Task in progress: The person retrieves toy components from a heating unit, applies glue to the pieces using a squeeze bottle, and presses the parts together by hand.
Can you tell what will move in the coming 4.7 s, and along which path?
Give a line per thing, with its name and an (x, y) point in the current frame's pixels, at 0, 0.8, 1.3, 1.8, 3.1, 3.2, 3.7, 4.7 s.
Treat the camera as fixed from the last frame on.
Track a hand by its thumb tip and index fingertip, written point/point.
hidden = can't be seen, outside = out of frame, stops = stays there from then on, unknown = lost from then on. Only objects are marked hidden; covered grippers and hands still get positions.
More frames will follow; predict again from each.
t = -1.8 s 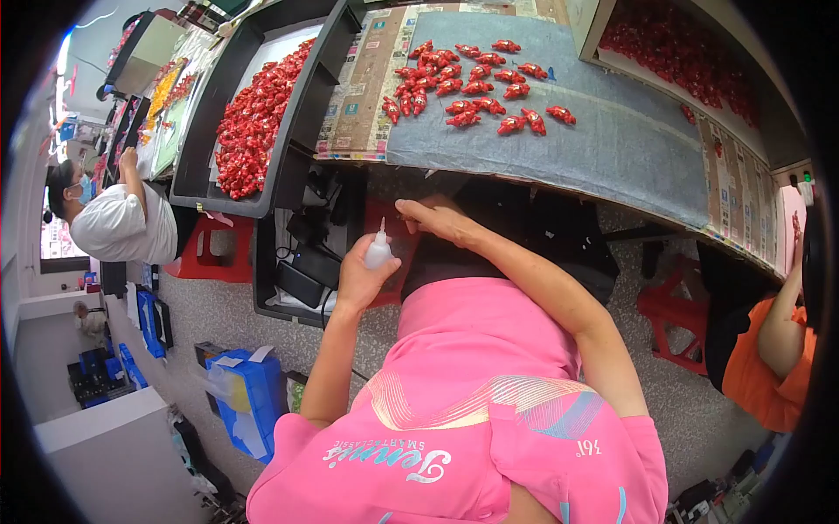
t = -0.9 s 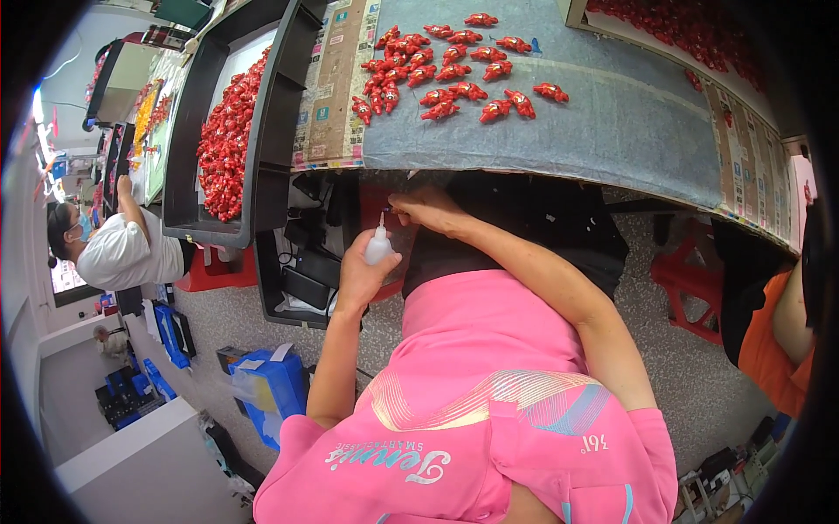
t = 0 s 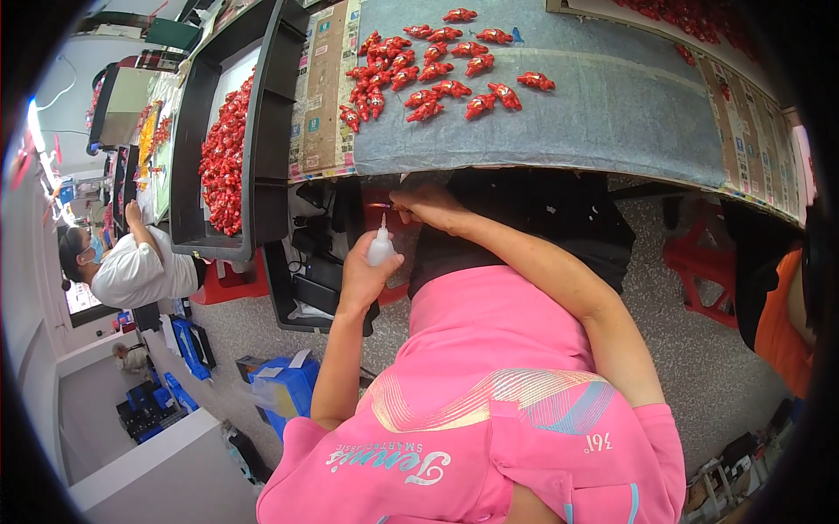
white squeeze glue bottle: (380, 248) (381, 246) (379, 245) (382, 244) (561, 165) (611, 157) (692, 112) (700, 121)
black and gold lighter: (395, 207) (394, 207) (392, 206) (428, 128) outside stops
left hand: (399, 258)/(390, 239) (399, 258)/(391, 239) (398, 254)/(389, 236) (406, 254)/(396, 229) (576, 210)/(559, 117) (611, 213)/(607, 117) outside outside
right hand: (390, 196)/(400, 216) (392, 196)/(401, 217) (390, 195)/(403, 216) (445, 159)/(435, 128) (564, 191)/(556, 149) (612, 166)/(604, 133) (698, 110)/(684, 96) (708, 123)/(692, 108)

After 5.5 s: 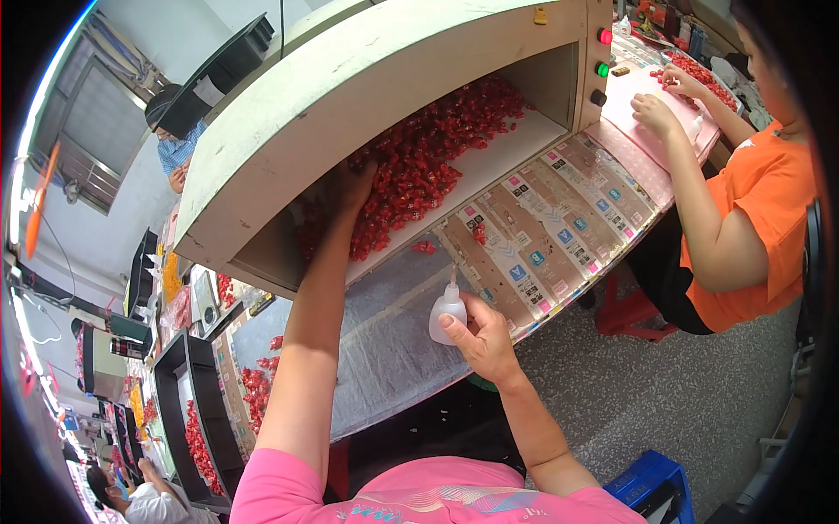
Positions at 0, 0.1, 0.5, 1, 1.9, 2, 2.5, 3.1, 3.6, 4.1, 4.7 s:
white squeeze glue bottle: (447, 316) (447, 315) (445, 314) (457, 314) (456, 311) (463, 309) (466, 308) (466, 311) (448, 333) (397, 393) (385, 400)
handful of red toy bodies: (354, 168) (359, 166) (361, 198) (366, 256) (372, 336) stops
red toy body: hidden hidden hidden hidden hidden (361, 363) (361, 363) (361, 363) (361, 370) (347, 382) (333, 399)
left hand: (376, 161)/(344, 145) (373, 160)/(343, 144) (356, 150)/(332, 138) (369, 239)/(364, 229) (360, 361)/(334, 328) (344, 361)/(332, 335) (275, 353)/(276, 337) (321, 376)/(315, 358) (358, 378)/(355, 366) (355, 388)/(348, 378) (325, 402)/(335, 386)

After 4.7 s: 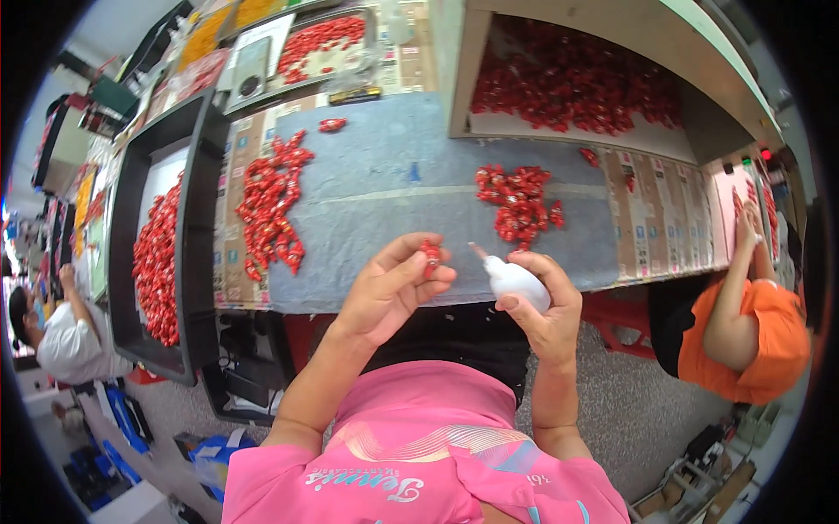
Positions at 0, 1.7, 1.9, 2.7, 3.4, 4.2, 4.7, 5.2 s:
white squeeze glue bottle: (516, 284) hidden (543, 292) stops
red toy body: (430, 255) hidden (459, 265) stops

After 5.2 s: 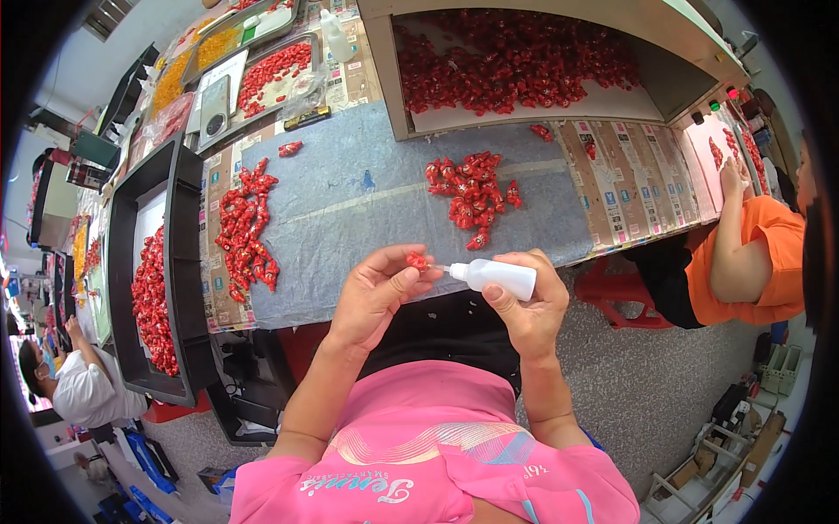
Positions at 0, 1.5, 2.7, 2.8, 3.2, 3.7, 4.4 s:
white squeeze glue bottle: (497, 278) (500, 285) (498, 274) (498, 272) (454, 226) (391, 216) (388, 216)
red toy body: (417, 262) (416, 268) (416, 260) (415, 260) (394, 267) (373, 284) (386, 285)
left hand: (413, 270)/(422, 248) (418, 278)/(415, 255) (409, 268)/(417, 250) (407, 268)/(417, 250) (389, 277)/(393, 257) (377, 298)/(365, 275) (390, 300)/(378, 277)
right hand: (483, 287)/(499, 261) (484, 292)/(502, 267) (486, 282)/(501, 258) (486, 279)/(500, 255) (444, 235)/(460, 211) (399, 229)/(406, 189) (436, 100)/(432, 99)

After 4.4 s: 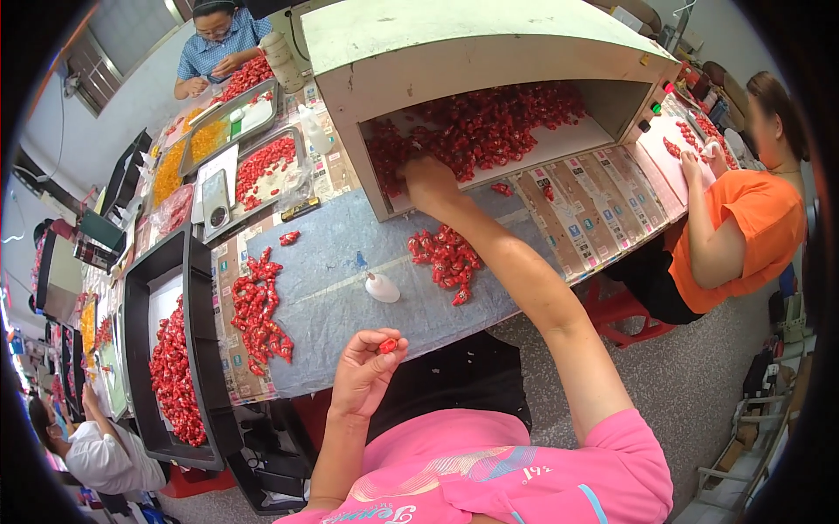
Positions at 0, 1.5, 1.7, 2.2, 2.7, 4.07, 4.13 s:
red toy body: (388, 346) (421, 340) stops
left hand: (393, 358)/(380, 340) (424, 348)/(413, 336) (425, 347)/(415, 335) (427, 348)/(419, 335) (426, 349)/(421, 342) (416, 351)/(405, 339) (415, 351)/(404, 339)
right hand: (408, 179)/(404, 178) (436, 343)/(436, 333) stops

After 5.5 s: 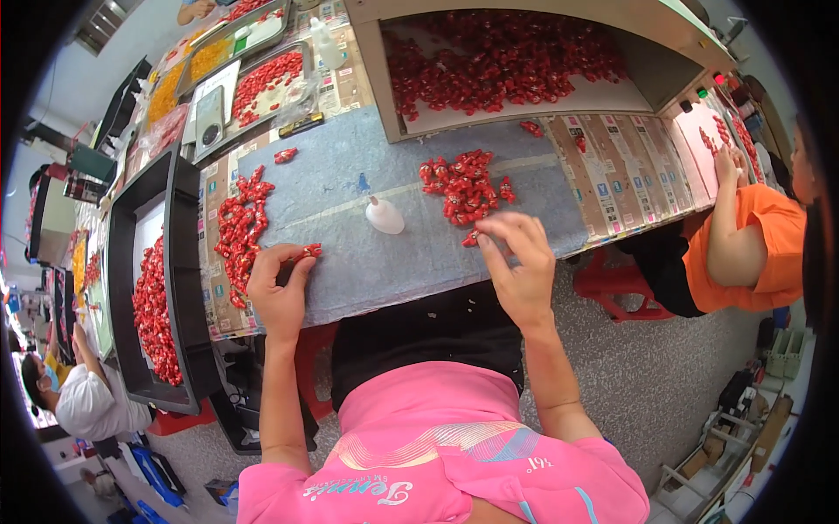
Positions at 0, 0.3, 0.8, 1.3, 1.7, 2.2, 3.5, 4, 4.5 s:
white squeeze glue bottle: (384, 216) (384, 216) (384, 216) (384, 216) (434, 248) (480, 283) (468, 286) (473, 290) (474, 291)
red toy body: hidden (465, 211) (427, 264) (363, 274) (370, 274) (389, 273) stops
left hand: (313, 262)/(302, 254) (305, 256)/(297, 247) (421, 290)/(415, 272) (356, 278)/(367, 262) (367, 280)/(374, 263) (390, 284)/(390, 263) stops
right hand: (485, 242)/(482, 227) (463, 211)/(465, 187) (443, 272)/(439, 255) (397, 230)/(405, 194) (423, 260)/(425, 220) (456, 300)/(481, 266) (446, 302)/(469, 265) (451, 303)/(474, 270) (453, 303)/(475, 272)

